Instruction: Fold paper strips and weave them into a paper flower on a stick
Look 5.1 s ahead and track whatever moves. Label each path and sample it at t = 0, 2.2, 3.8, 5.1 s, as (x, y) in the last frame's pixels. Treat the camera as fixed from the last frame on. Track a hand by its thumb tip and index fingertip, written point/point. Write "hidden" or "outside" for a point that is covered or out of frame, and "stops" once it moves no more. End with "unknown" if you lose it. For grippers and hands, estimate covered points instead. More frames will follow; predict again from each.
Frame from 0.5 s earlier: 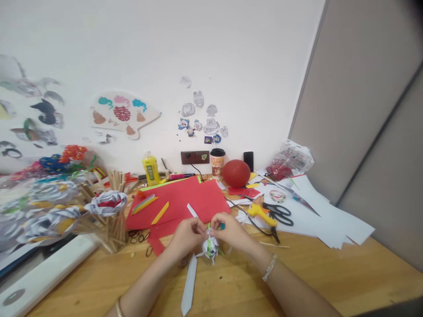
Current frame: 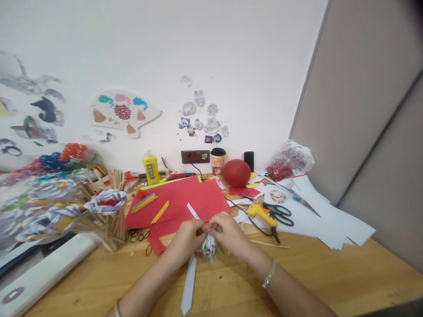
white and green woven paper flower: (209, 245) (205, 230) (203, 238) (202, 233)
left hand: (206, 233)/(207, 238) (205, 214)/(209, 228) (209, 234)/(216, 217) (204, 215)/(209, 228)
right hand: (212, 231)/(209, 230) (211, 223)/(203, 220) (210, 223)/(204, 220) (212, 219)/(208, 212)

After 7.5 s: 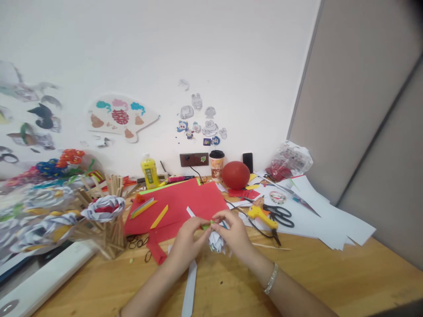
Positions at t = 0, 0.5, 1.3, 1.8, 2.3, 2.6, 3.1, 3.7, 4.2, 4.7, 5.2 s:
white and green woven paper flower: (215, 240) (215, 237) (213, 235) (213, 249) (210, 251) (210, 252) (211, 251) (211, 252) (211, 251) (210, 252) (208, 256)
left hand: (209, 230)/(210, 229) (210, 229)/(211, 226) (208, 227)/(210, 228) (212, 237)/(208, 236) (210, 238)/(207, 238) (209, 237)/(207, 237) (208, 239)/(208, 236) (206, 240)/(207, 238) (207, 242)/(207, 238) (207, 231)/(206, 235) (210, 235)/(203, 238)
right hand: (213, 224)/(214, 220) (212, 228)/(210, 227) (212, 228)/(211, 224) (210, 235)/(216, 232) (207, 237)/(213, 235) (209, 237)/(213, 235) (211, 238)/(210, 235) (210, 240)/(210, 236) (211, 242)/(211, 236) (208, 241)/(209, 237) (208, 243)/(210, 241)

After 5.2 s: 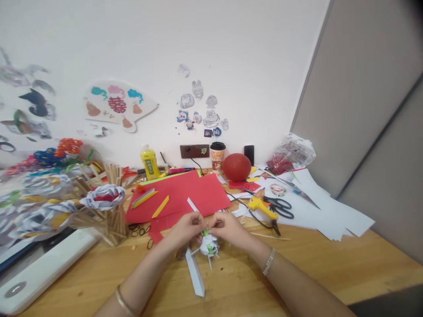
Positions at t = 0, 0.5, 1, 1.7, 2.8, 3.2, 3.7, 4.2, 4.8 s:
white and green woven paper flower: (209, 244) (208, 241) (208, 240) (207, 236) (204, 235) (203, 233) (204, 231) (209, 220) (213, 219)
left hand: (211, 225)/(204, 227) (208, 220)/(202, 224) (207, 220)/(202, 223) (205, 215)/(200, 221) (205, 214)/(201, 220) (203, 214)/(200, 220) (203, 213)/(200, 218) (200, 208)/(199, 209) (209, 220)/(213, 214)
right hand: (208, 232)/(210, 230) (210, 228)/(208, 232) (210, 227)/(204, 227) (214, 230)/(204, 232) (207, 232)/(202, 225) (208, 234)/(201, 231) (207, 235)/(202, 226) (214, 213)/(214, 210) (215, 216)/(212, 215)

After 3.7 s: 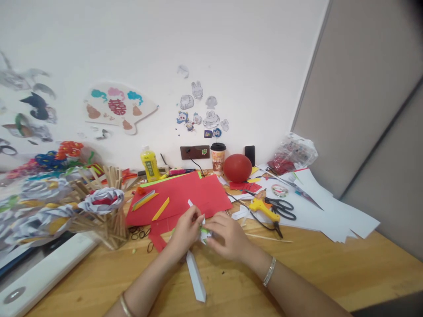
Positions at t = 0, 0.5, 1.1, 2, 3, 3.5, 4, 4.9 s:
white and green woven paper flower: (205, 234) (210, 223) (214, 221) (213, 241) (215, 241) (215, 243) (216, 243) (209, 239)
left hand: (204, 215)/(201, 221) (201, 210)/(200, 212) (210, 222)/(214, 216) (213, 231)/(207, 232) (213, 229)/(209, 230) (210, 234)/(207, 233) (211, 226)/(209, 231) (211, 219)/(206, 227)
right hand: (208, 238)/(203, 229) (215, 215)/(215, 213) (216, 218)/(213, 218) (212, 232)/(216, 229) (213, 229)/(215, 226) (213, 232)/(215, 229) (213, 230)/(211, 227) (212, 227)/(213, 230)

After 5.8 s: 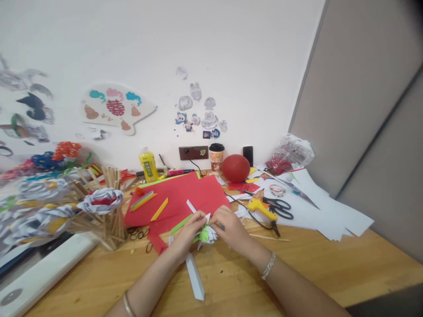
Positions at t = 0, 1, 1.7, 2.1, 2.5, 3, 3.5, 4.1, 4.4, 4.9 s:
white and green woven paper flower: (206, 234) (203, 233) (204, 233) (202, 233) (200, 231) (198, 225) (205, 227) (210, 224) (211, 222) (212, 228)
small blue tool: (222, 227) hidden hidden hidden hidden hidden (225, 219) (225, 224) stops
left hand: (208, 218)/(206, 224) (205, 217)/(201, 222) (205, 218)/(201, 223) (204, 217)/(200, 223) (202, 215)/(199, 220) (199, 210)/(199, 216) (204, 212)/(205, 215) (210, 224)/(212, 217) (208, 223)/(211, 220) (207, 223)/(210, 220)
right hand: (210, 224)/(209, 227) (210, 226)/(202, 227) (208, 229)/(202, 227) (207, 231)/(201, 229) (206, 234)/(198, 225) (208, 234)/(199, 223) (213, 214)/(211, 213) (214, 220)/(210, 215) (215, 221)/(211, 216) (214, 218)/(213, 217)

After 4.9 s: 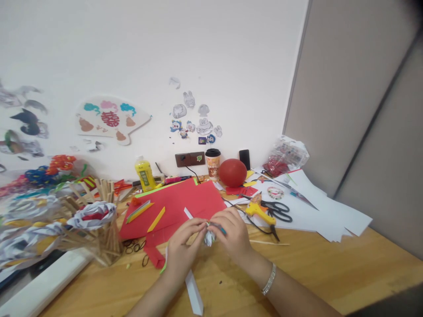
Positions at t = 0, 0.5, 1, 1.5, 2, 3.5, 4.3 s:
white and green woven paper flower: (209, 237) (209, 238) (209, 235) (209, 233) (207, 248) (211, 252) (206, 234)
left hand: (204, 231)/(206, 229) (206, 228)/(206, 226) (204, 234)/(208, 231) (203, 233)/(207, 228) (206, 235)/(202, 236) (207, 242)/(204, 244) (202, 220)/(213, 230)
right hand: (210, 226)/(210, 225) (209, 227)/(212, 228) (210, 231)/(211, 232) (211, 231)/(211, 231) (205, 233)/(210, 233) (212, 241)/(211, 241) (211, 224)/(207, 225)

